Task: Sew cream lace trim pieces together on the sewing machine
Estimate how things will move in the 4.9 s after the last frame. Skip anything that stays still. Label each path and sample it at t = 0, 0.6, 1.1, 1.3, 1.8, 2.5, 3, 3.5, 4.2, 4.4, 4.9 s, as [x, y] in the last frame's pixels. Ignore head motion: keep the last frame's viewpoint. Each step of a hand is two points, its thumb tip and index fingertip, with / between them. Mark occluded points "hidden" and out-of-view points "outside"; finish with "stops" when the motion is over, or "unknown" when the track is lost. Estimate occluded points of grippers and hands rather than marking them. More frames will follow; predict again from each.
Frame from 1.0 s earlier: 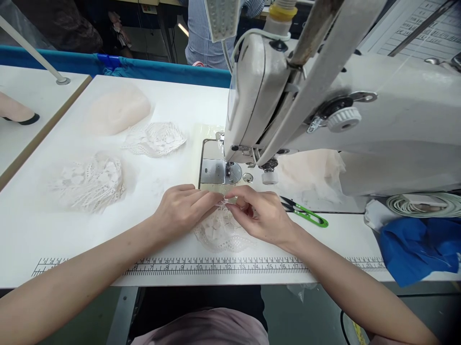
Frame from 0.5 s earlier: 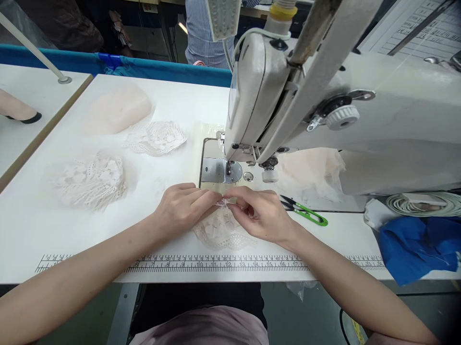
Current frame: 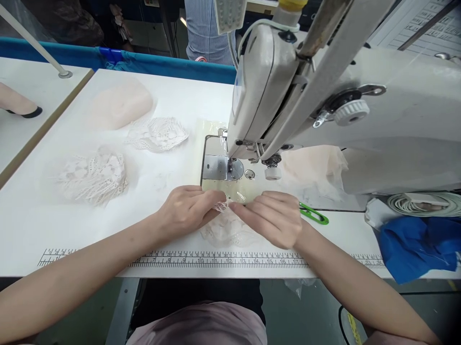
cream lace piece: [225, 224] [226, 230] [236, 214] [236, 207] [237, 199] [236, 198] [236, 194] [232, 189] [240, 178] [240, 179] [234, 185]
left hand: [222, 203]/[223, 202] [225, 202]/[220, 207] [221, 199]/[229, 193] [225, 196]/[232, 188] [229, 193]/[235, 180] [230, 192]/[234, 178] [229, 188]/[232, 175] [223, 208]/[223, 197] [228, 184]/[217, 193] [235, 180]/[211, 195] [221, 201]/[234, 194]
right hand: [238, 205]/[234, 210] [232, 203]/[231, 206] [232, 179]/[232, 181] [241, 178]/[237, 176] [239, 182]/[238, 175] [240, 180]/[240, 171] [240, 178]/[238, 168] [242, 212]/[242, 204] [254, 177]/[243, 179] [248, 176]/[241, 179] [241, 200]/[239, 204]

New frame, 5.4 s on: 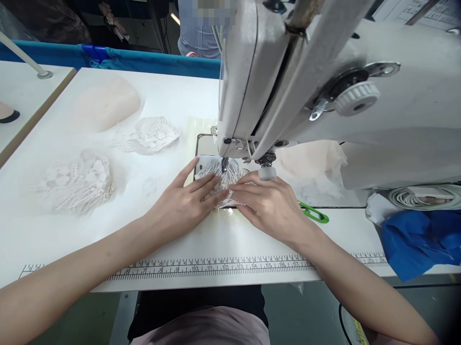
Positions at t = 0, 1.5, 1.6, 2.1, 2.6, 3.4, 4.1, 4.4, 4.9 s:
cream lace piece: [227, 183] [225, 179] [225, 178] [224, 173] [222, 166] [217, 157] [214, 161] [217, 193] [227, 191]
left hand: [214, 200]/[230, 192] [223, 205]/[228, 188] [222, 205]/[229, 187] [224, 198]/[229, 179] [220, 194]/[229, 182] [224, 194]/[227, 176] [214, 183]/[209, 173] [211, 180]/[223, 176] [225, 196]/[229, 177]
right hand: [239, 194]/[233, 200] [234, 189]/[229, 190] [235, 189]/[230, 191] [234, 180]/[229, 180] [230, 189]/[228, 180] [231, 183]/[229, 175] [240, 181]/[228, 172] [238, 188]/[221, 189] [234, 181]/[231, 171]

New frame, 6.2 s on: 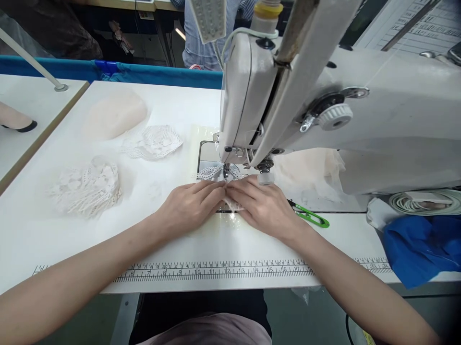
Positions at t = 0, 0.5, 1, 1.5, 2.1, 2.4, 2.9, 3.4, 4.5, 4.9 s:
cream lace piece: [227, 189] [227, 189] [227, 186] [224, 181] [223, 175] [221, 172] [220, 168] [217, 160] [218, 225] [222, 217]
left hand: [222, 199]/[225, 192] [217, 202]/[227, 193] [218, 200]/[228, 190] [216, 196]/[227, 187] [220, 203]/[227, 191] [220, 200]/[227, 187] [220, 197]/[224, 183] [223, 191]/[225, 175] [205, 194]/[202, 190] [212, 194]/[213, 196]
right hand: [233, 201]/[227, 191] [240, 196]/[229, 199] [238, 192]/[229, 192] [238, 194]/[226, 191] [236, 195]/[227, 192] [238, 191]/[229, 188] [241, 189]/[230, 185] [241, 185]/[229, 180] [244, 208]/[237, 224] [231, 202]/[222, 188]

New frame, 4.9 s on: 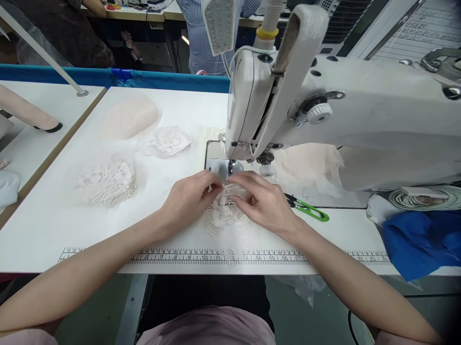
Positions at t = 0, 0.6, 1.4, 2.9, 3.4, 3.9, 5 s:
cream lace piece: [227, 208] [233, 215] [232, 219] [236, 220] [238, 225] [238, 211] [242, 195]
left hand: [218, 187]/[219, 189] [229, 195]/[226, 190] [220, 190]/[222, 194] [223, 191]/[232, 189] [229, 202]/[233, 207] [225, 197]/[233, 193] [228, 192]/[235, 181]
right hand: [235, 194]/[227, 181] [228, 191]/[229, 198] [236, 196]/[230, 192] [238, 198]/[238, 201] [240, 200]/[239, 202] [234, 183]/[232, 184] [239, 179]/[239, 171]

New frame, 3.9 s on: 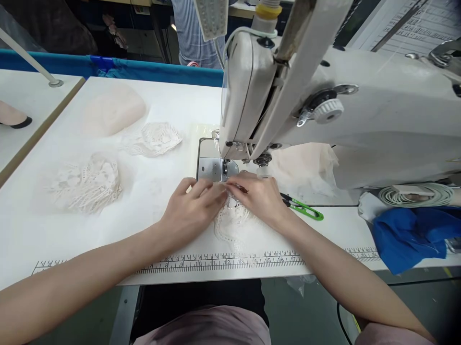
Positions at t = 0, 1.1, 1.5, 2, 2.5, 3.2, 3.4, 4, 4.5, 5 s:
cream lace piece: [233, 213] [237, 197] [236, 194] [235, 191] [236, 185] [232, 171] [232, 174] [230, 178] [230, 178] [228, 183]
left hand: [220, 199]/[228, 195] [222, 193]/[230, 182] [223, 193]/[230, 182] [224, 192]/[229, 179] [220, 192]/[229, 182] [224, 170]/[225, 180] [223, 181]/[224, 184] [227, 202]/[227, 184] [227, 197]/[227, 181] [224, 196]/[226, 185]
right hand: [229, 183]/[227, 184] [234, 179]/[234, 171] [234, 179]/[236, 174] [235, 177]/[237, 175] [231, 198]/[232, 189] [243, 175]/[241, 178] [241, 183]/[236, 183] [239, 188]/[230, 186] [241, 183]/[231, 182] [232, 192]/[227, 182]

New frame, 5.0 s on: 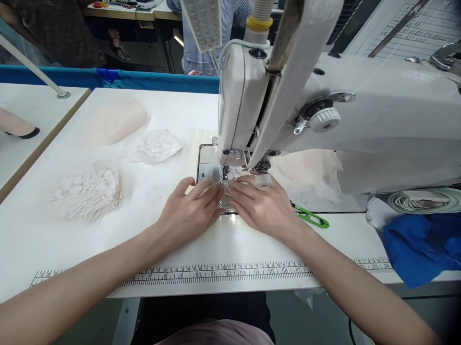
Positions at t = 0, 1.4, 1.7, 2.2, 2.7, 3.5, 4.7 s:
cream lace piece: [228, 190] [226, 186] [225, 185] [217, 197] [214, 163] [213, 174] [221, 181]
left hand: [224, 204]/[225, 192] [226, 194]/[223, 179] [224, 194]/[222, 179] [210, 186]/[198, 188] [204, 181]/[217, 174] [225, 204]/[227, 189] [216, 194]/[224, 191]
right hand: [232, 199]/[227, 188] [233, 193]/[228, 180] [232, 193]/[228, 179] [246, 182]/[247, 186] [250, 193]/[231, 194] [250, 194]/[229, 191] [235, 185]/[225, 187]

